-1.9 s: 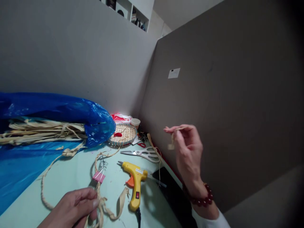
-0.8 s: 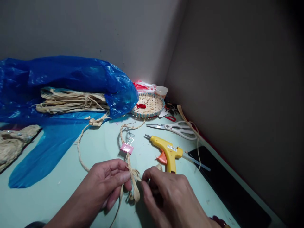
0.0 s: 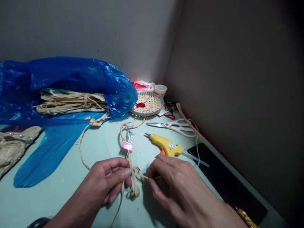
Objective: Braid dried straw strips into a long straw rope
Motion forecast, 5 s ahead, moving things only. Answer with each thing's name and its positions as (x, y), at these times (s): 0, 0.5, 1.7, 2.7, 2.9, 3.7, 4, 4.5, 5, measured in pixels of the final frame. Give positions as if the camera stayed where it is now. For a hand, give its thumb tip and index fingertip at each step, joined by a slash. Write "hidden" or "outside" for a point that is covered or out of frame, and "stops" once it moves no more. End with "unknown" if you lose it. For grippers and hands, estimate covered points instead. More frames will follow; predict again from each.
dried straw strip: (144, 178) (138, 174) (135, 174) hidden hidden hidden hidden hidden hidden
left hand: (135, 168)/(132, 173) (135, 169)/(133, 173) (135, 172)/(130, 180) (133, 170)/(128, 175) (129, 169)/(123, 175) (132, 166)/(124, 173) (132, 165)/(128, 174) (131, 166)/(121, 173) (132, 168)/(124, 177)
right hand: (152, 179)/(155, 187) (143, 184)/(146, 191) (139, 178)/(140, 185) (135, 165)/(134, 174) (141, 167)/(137, 171) (141, 196)/(141, 202) (144, 201)/(135, 206) (138, 173)/(142, 176) (133, 167)/(134, 177)

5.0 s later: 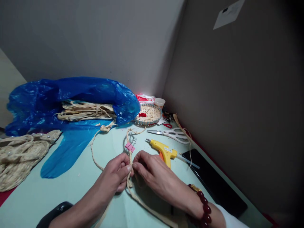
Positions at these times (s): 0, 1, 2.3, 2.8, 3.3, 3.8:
right hand: (138, 162)/(138, 171) (138, 167)/(139, 174) (137, 179)/(133, 184) (138, 181)/(136, 185) (123, 195)/(124, 195) (137, 171)/(133, 175)

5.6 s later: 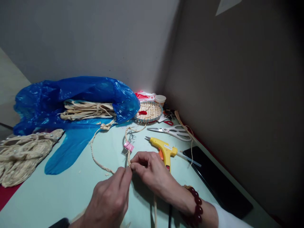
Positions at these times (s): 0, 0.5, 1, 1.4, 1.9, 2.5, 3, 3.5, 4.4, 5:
left hand: (125, 179)/(133, 172) (126, 190)/(134, 177) unknown
right hand: (133, 166)/(130, 173) (128, 168)/(129, 171) (131, 166)/(133, 172) (132, 166)/(131, 171) (134, 165)/(130, 173) (135, 166)/(130, 174) (139, 178)/(136, 183) (131, 190)/(124, 184) (139, 167)/(131, 169) (131, 169)/(130, 177)

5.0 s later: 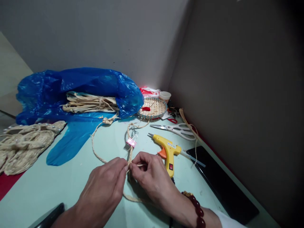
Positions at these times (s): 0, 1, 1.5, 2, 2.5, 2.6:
right hand: (133, 165)/(132, 173) (134, 169)/(134, 182) (132, 166)/(139, 179) (133, 164)/(130, 177) (135, 164)/(131, 176) (137, 164)/(133, 176)

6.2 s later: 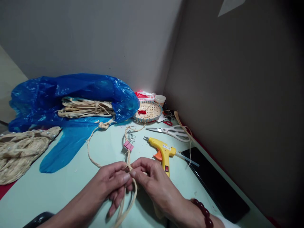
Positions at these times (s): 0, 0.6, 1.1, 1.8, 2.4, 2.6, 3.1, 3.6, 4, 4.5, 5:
braided straw rope: (129, 168) (128, 172) (127, 173) (125, 172) (125, 172) (125, 171) (125, 171) (124, 173) (124, 173) (125, 170) (127, 170)
left hand: (133, 171)/(131, 178) (136, 173)/(129, 180) (132, 176)/(124, 186) (131, 176)/(126, 181) (129, 174)/(120, 188) (129, 177)/(117, 189) (127, 174)/(129, 182) (129, 178)/(121, 193) (116, 185)/(118, 195) (130, 206)/(135, 203) (134, 176)/(130, 183)
right hand: (130, 170)/(130, 175) (134, 176)/(133, 179) (130, 192)/(129, 199) (128, 177)/(125, 175) (131, 173)/(128, 181) (126, 174)/(127, 182) (128, 170)/(129, 179) (127, 173)/(128, 183) (127, 173)/(126, 184) (125, 175)/(127, 182) (128, 172)/(129, 179)

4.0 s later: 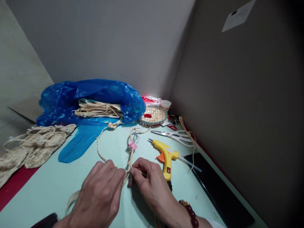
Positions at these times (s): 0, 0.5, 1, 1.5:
left hand: (122, 178)/(123, 188) (133, 200)/(137, 199) (138, 171)/(134, 178) (132, 169)/(131, 171)
right hand: (132, 169)/(131, 179) (131, 170)/(132, 177) (133, 167)/(134, 174) (134, 171)/(132, 172)

